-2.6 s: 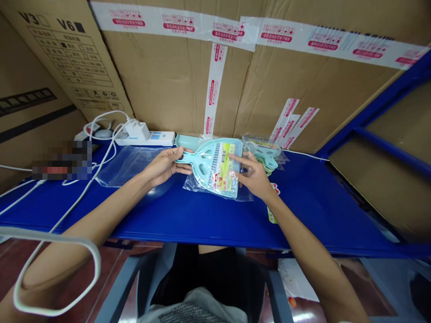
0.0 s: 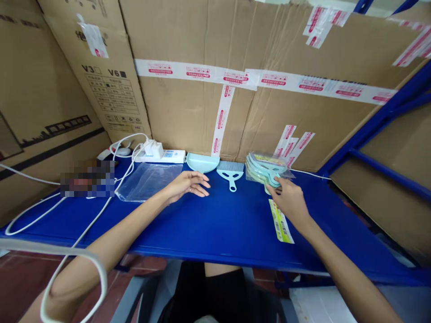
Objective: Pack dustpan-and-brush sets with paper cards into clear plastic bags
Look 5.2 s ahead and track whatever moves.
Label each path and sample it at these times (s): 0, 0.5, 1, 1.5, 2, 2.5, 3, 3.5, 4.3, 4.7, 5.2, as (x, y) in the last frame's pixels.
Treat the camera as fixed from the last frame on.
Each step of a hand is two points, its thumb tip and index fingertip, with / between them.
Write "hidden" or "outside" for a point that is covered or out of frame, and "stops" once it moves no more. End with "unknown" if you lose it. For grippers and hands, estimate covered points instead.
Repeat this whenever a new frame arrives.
light blue dustpan: (203, 162) (203, 162) (203, 162) (203, 162) (203, 162) (203, 163) (202, 165) (202, 166) (223, 207) (222, 209) (203, 191)
small light blue brush: (230, 172) (230, 172) (230, 172) (230, 172) (230, 172) (230, 172) (228, 174) (230, 180) (245, 189) (237, 193) (254, 195)
left hand: (206, 180)/(208, 181) (206, 181)/(208, 182) (207, 182)/(208, 183) (208, 184)/(209, 184) (208, 184)/(209, 185) (199, 177)/(202, 177) (202, 184)/(197, 186) (202, 183)/(201, 183) (199, 196)/(195, 195) (206, 203)/(209, 193) (190, 161)/(191, 159)
right hand: (268, 185)/(271, 179) (268, 187)/(273, 181) (266, 189)/(272, 187) (267, 189)/(274, 190) (271, 174)/(276, 183) (259, 172)/(264, 172) (233, 196)/(226, 193) (231, 204)/(222, 204) (269, 166)/(266, 168) (249, 178)/(247, 179) (249, 184)/(249, 189)

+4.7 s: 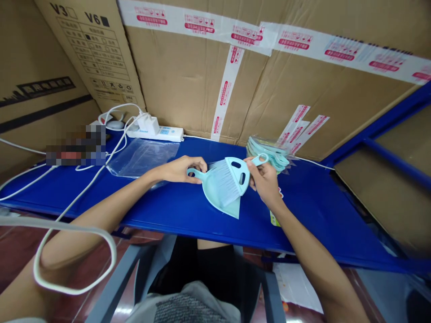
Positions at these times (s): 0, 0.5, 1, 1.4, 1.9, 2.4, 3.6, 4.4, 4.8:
light blue dustpan: (218, 191) (198, 171) (194, 178) (193, 178) (194, 177) (205, 177) (220, 191) (210, 194) (206, 199)
small light blue brush: (235, 176) (253, 178) (238, 195) (238, 167) (224, 182) (255, 157) (219, 181) (209, 188) (206, 192)
left hand: (202, 184)/(206, 173) (185, 137)/(188, 136) (184, 149)/(185, 144) (182, 148)/(185, 143) (182, 147)/(183, 143) (189, 152)/(191, 147) (202, 170)/(206, 164) (203, 158)/(206, 150) (209, 161)/(210, 153)
right hand: (251, 160)/(247, 162) (250, 167)/(249, 172) (226, 178)/(234, 176) (250, 161)/(257, 162) (234, 185)/(238, 182) (262, 161)/(267, 157) (226, 183)/(227, 170) (227, 180)/(228, 176) (220, 184)/(216, 187)

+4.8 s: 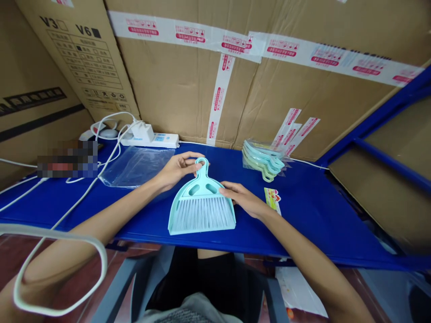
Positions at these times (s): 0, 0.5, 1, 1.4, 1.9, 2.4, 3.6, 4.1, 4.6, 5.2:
light blue dustpan: (202, 205) (211, 206) (214, 195) (217, 197) (216, 198) (220, 217) (215, 189) (212, 186) (216, 194) (218, 197)
small light blue brush: (202, 198) (210, 199) (215, 189) (217, 191) (217, 192) (222, 210) (213, 185) (210, 186) (215, 194) (216, 197)
yellow-green paper card: (273, 201) (273, 201) (273, 201) (273, 201) (273, 201) (273, 201) (274, 211) (256, 211) (243, 181) (219, 178)
left hand: (204, 167)/(205, 158) (207, 171)/(211, 163) (210, 176)/(210, 176) (213, 183)/(206, 182) (214, 183)/(205, 183) (219, 193)/(209, 196) (204, 179)/(206, 173) (199, 170)/(196, 175) (200, 171)/(197, 177) (206, 175)/(205, 168)
right hand: (217, 190)/(213, 192) (218, 188)/(221, 193) (225, 177)/(225, 184) (225, 180)/(230, 188) (225, 181)/(228, 188) (222, 182)/(231, 194) (278, 206)/(264, 190) (257, 203)/(244, 195) (243, 177)/(248, 180) (225, 182)/(222, 174)

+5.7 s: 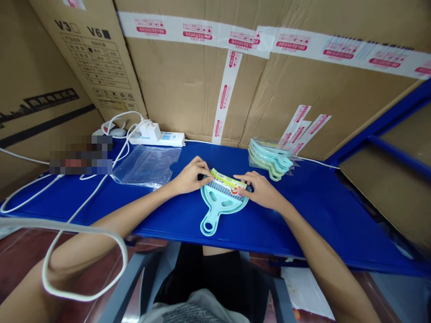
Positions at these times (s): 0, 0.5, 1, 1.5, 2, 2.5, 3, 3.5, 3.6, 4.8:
yellow-green paper card: (228, 181) (228, 185) (228, 187) (229, 185) (229, 183) (239, 178) (228, 182) (230, 188) (229, 190) (233, 195)
left hand: (214, 179)/(215, 181) (214, 182)/(219, 181) (214, 183)/(220, 180) (214, 182)/(219, 179) (213, 182)/(219, 177) (214, 179)/(221, 161) (215, 182)/(221, 163) (216, 188)/(223, 183) (216, 189)/(223, 183) (216, 175)/(217, 171)
right hand: (237, 190)/(232, 177) (240, 193)/(233, 183) (239, 187)/(239, 187) (242, 180)/(242, 185) (244, 178)/(246, 184) (248, 171)/(251, 180) (241, 178)/(246, 186) (239, 185)/(240, 184) (239, 188)/(240, 186) (235, 180)/(233, 187)

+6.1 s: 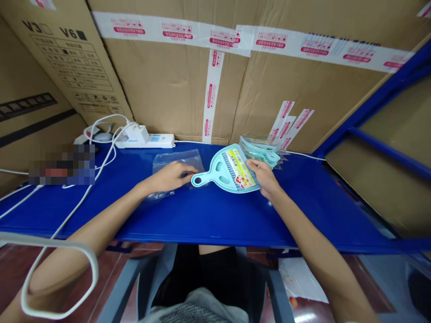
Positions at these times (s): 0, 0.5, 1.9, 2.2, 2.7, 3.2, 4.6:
light blue dustpan: (232, 170) (238, 166) (209, 210) (208, 206) (220, 171) (221, 171) (208, 217)
small light blue brush: (228, 170) (234, 166) (203, 212) (202, 208) (216, 171) (216, 171) (202, 221)
yellow-green paper card: (240, 168) (246, 164) (218, 205) (214, 201) (228, 172) (227, 173) (216, 214)
clear plastic bag: (176, 169) (185, 201) (199, 217) (201, 214) (214, 171) (213, 171) (213, 221)
left hand: (194, 175)/(199, 174) (193, 179)/(195, 180) (213, 200)/(216, 192) (202, 174)/(206, 168) (198, 161)/(203, 165) (197, 163)/(202, 158) (207, 181)/(211, 175)
right hand: (241, 161)/(242, 165) (248, 157)/(247, 161) (217, 187)/(217, 192) (217, 186)/(217, 191) (236, 165)/(234, 167) (243, 160)/(239, 161) (218, 179)/(217, 185)

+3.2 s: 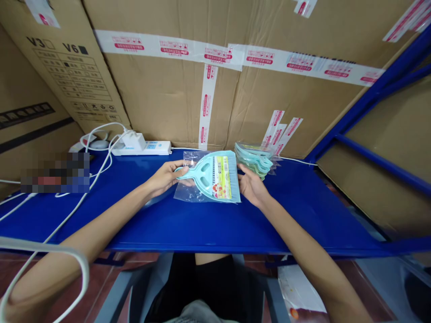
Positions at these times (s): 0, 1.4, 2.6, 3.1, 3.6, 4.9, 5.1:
light blue dustpan: (215, 176) (203, 222) (211, 194) (269, 143) (261, 150) (254, 152) (254, 152)
small light blue brush: (211, 176) (197, 226) (210, 199) (271, 146) (262, 152) (255, 153) (255, 153)
yellow-green paper card: (222, 178) (211, 219) (212, 186) (268, 137) (261, 144) hidden hidden
clear plastic bag: (207, 177) (207, 226) (202, 196) (266, 141) (258, 147) (250, 151) (251, 151)
left hand: (192, 168)/(197, 164) (202, 186)/(207, 180) (193, 170)/(189, 173) (196, 173)/(198, 166) (197, 176)/(199, 169) (197, 177)/(197, 174) (197, 177)/(197, 174)
right hand: (237, 165)/(234, 166) (213, 184)/(212, 190) (224, 181)/(223, 179) (281, 137)/(279, 134) (277, 135)/(277, 135) (252, 168)/(267, 149) (251, 176)/(265, 151)

